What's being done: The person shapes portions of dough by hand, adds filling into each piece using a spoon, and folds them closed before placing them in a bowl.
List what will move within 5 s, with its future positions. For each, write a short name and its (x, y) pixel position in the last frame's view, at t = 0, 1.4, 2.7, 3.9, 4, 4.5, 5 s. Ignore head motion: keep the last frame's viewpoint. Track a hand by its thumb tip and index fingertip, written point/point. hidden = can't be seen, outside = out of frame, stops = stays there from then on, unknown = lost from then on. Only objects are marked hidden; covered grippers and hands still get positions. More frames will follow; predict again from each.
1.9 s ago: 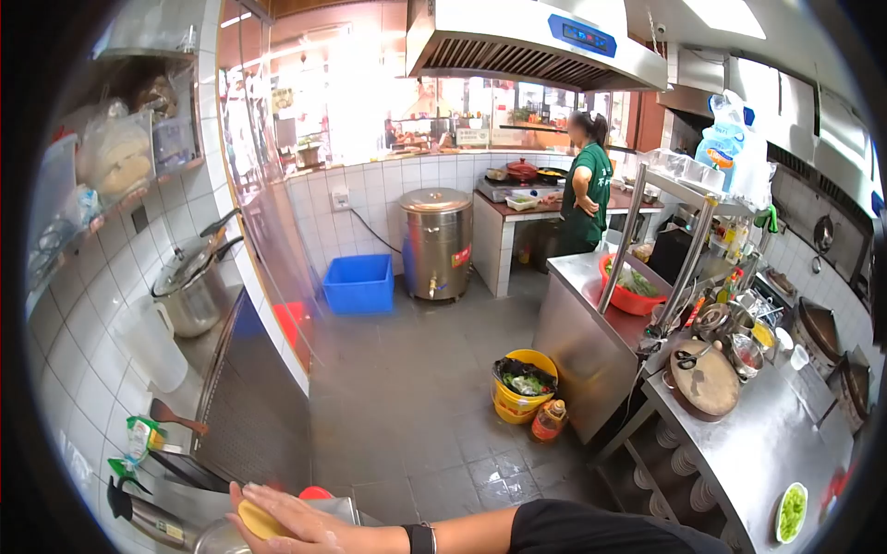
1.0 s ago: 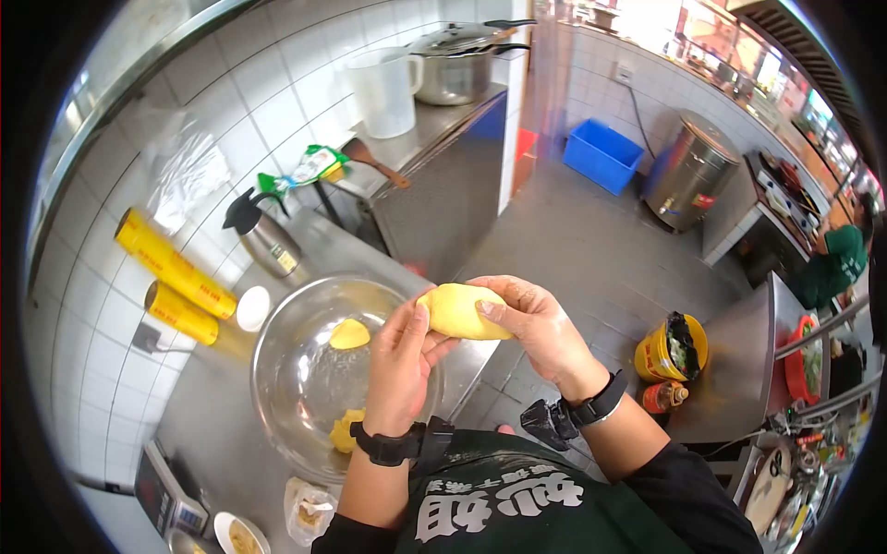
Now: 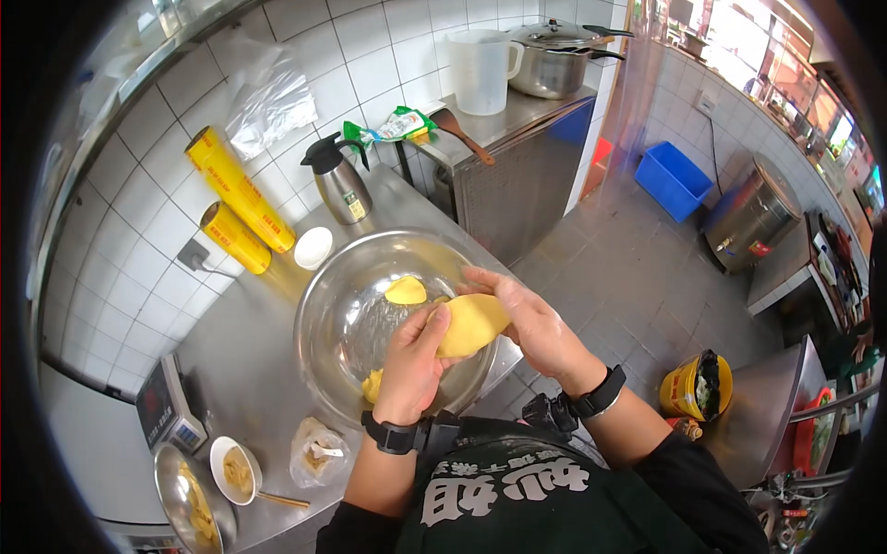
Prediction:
flat oval yellow dough patty: (470, 324) (341, 384) (306, 365) (362, 357) (362, 377) (363, 545) outside
left hand: (440, 309)/(457, 301) (297, 359)/(326, 319) (279, 371)/(308, 335) (338, 359)/(337, 356) (342, 377)/(343, 375) outside/(354, 547) outside
right hand: (503, 278)/(465, 283) (348, 363)/(334, 316) (306, 439)/(281, 388) (353, 370)/(341, 362) (356, 390)/(339, 380) (372, 541)/(348, 520) outside

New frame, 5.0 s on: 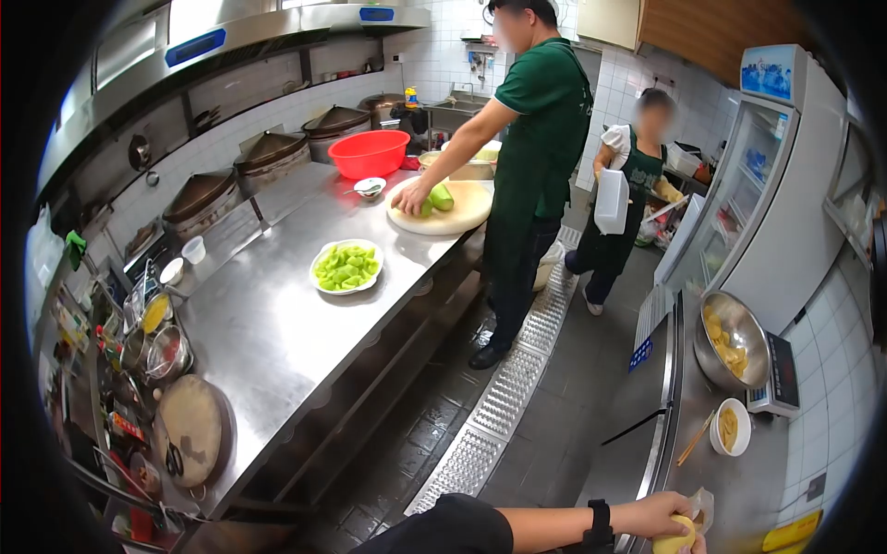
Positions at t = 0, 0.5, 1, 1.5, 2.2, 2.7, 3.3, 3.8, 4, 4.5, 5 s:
flat oval yellow dough patty: (675, 537) (688, 551) outside outside outside (693, 551) (691, 553) hidden hidden hidden (675, 543)
left hand: (683, 530)/(680, 525) (695, 547)/(696, 541) outside/(703, 552) outside outside/(700, 550) outside/(696, 551) outside/(691, 552) unknown
right hand: (686, 547)/(687, 531) outside/(697, 548) outside outside outside outside outside unknown

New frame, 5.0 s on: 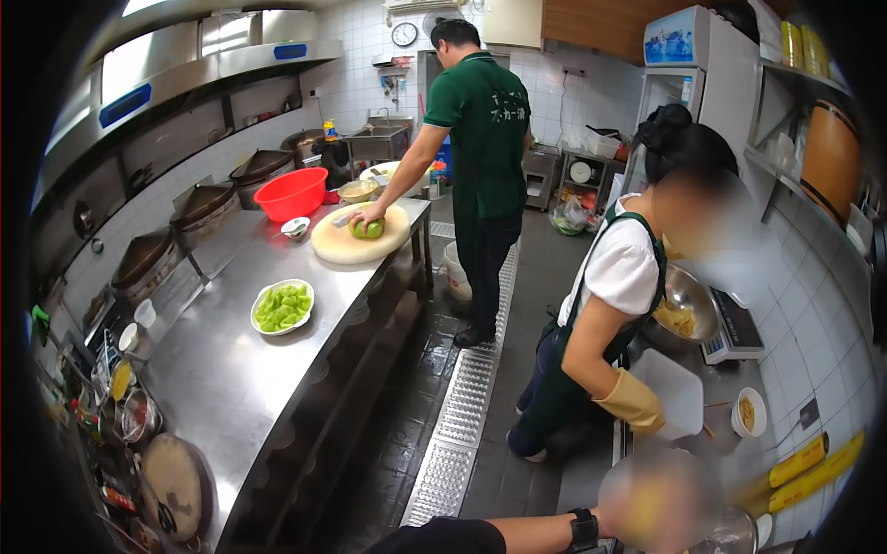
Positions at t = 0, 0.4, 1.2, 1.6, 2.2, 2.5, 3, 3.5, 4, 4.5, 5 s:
flat oval yellow dough patty: (646, 507) (678, 504) (659, 514) (637, 487) (628, 465) (608, 473) (607, 475) (574, 471) (511, 426) (543, 440) (552, 441)
left hand: (650, 470)/(673, 480) (683, 472)/(687, 483) (674, 480)/(694, 490) (642, 454)/(667, 457) (621, 461)/(625, 439) (597, 445)/(597, 417) (600, 446)/(602, 426) (568, 436)/(594, 426) (490, 382)/(527, 372) (528, 398)/(558, 391) (550, 413)/(582, 406)
right hand: (663, 514)/(677, 485) (676, 519)/(692, 495) (671, 509)/(692, 480) (634, 505)/(657, 473) (653, 455)/(633, 438) (636, 464)/(613, 445) (633, 462)/(610, 445) (600, 468)/(587, 443) (626, 470)/(621, 447) (574, 463)/(589, 415) (544, 463)/(566, 422)

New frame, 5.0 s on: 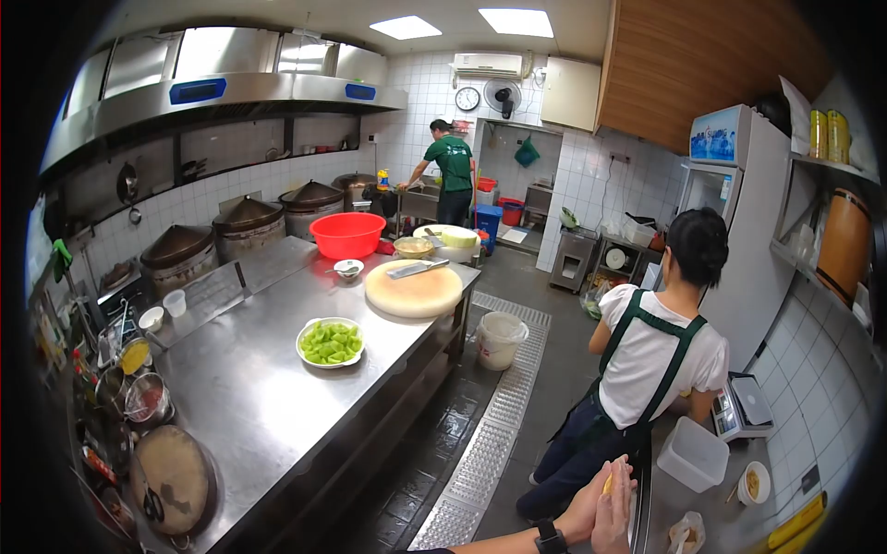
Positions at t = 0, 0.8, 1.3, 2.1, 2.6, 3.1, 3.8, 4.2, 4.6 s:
flat oval yellow dough patty: (608, 485) (635, 494) (654, 509) hidden outside outside stops
left hand: (607, 463)/(630, 459) (639, 475)/(636, 449) (660, 486)/(680, 491) unknown
right hand: (607, 499)/(623, 468) (652, 480)/(633, 468) (657, 515)/(679, 491) unknown

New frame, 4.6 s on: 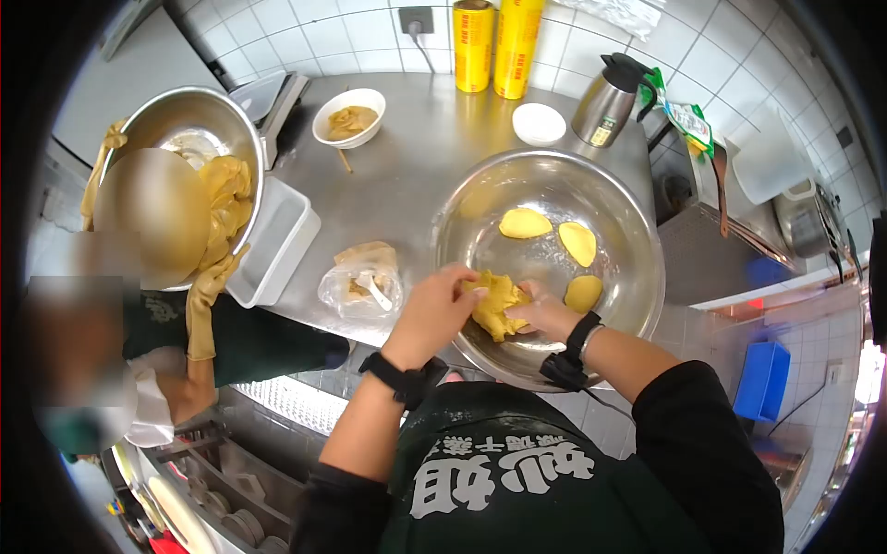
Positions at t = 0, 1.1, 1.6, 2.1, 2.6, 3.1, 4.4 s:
small lump of yellow dough: hidden (521, 293) (522, 295) (555, 261) (519, 263) (561, 291) hidden
left hand: (476, 296)/(467, 284) (511, 321)/(512, 282) (504, 319)/(508, 281) (505, 249)/(501, 235) (524, 261)/(517, 241) (567, 301)/(548, 285) (579, 316)/(566, 295)
right hand: (506, 312)/(514, 288) (511, 308)/(513, 292) (514, 308)/(512, 297) (578, 234)/(552, 236) (530, 260)/(514, 245) (556, 255)/(521, 254) (576, 258)/(538, 257)

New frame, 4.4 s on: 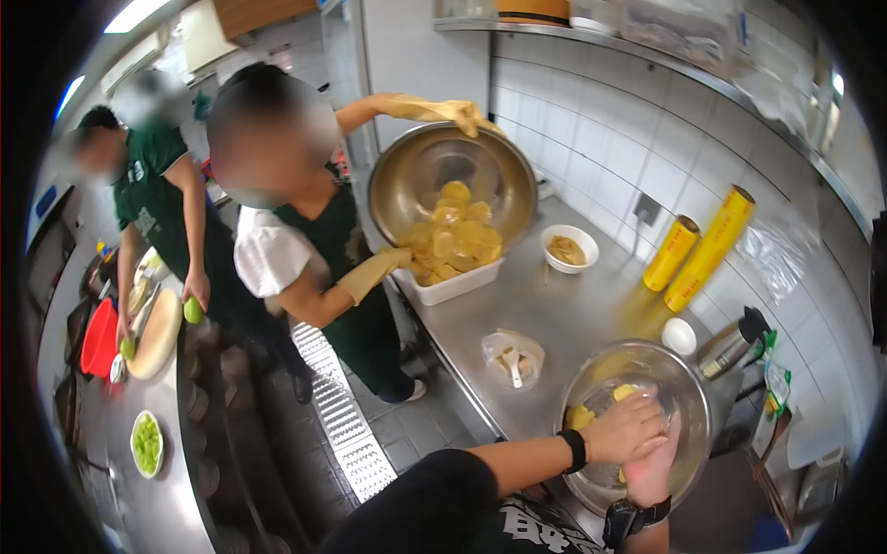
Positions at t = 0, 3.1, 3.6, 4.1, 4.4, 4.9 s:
left hand: (659, 438)/(658, 424) (628, 476)/(629, 455) (668, 487)/(669, 467) (659, 456)/(660, 443) (659, 475)/(650, 468) (660, 467)/(656, 458)

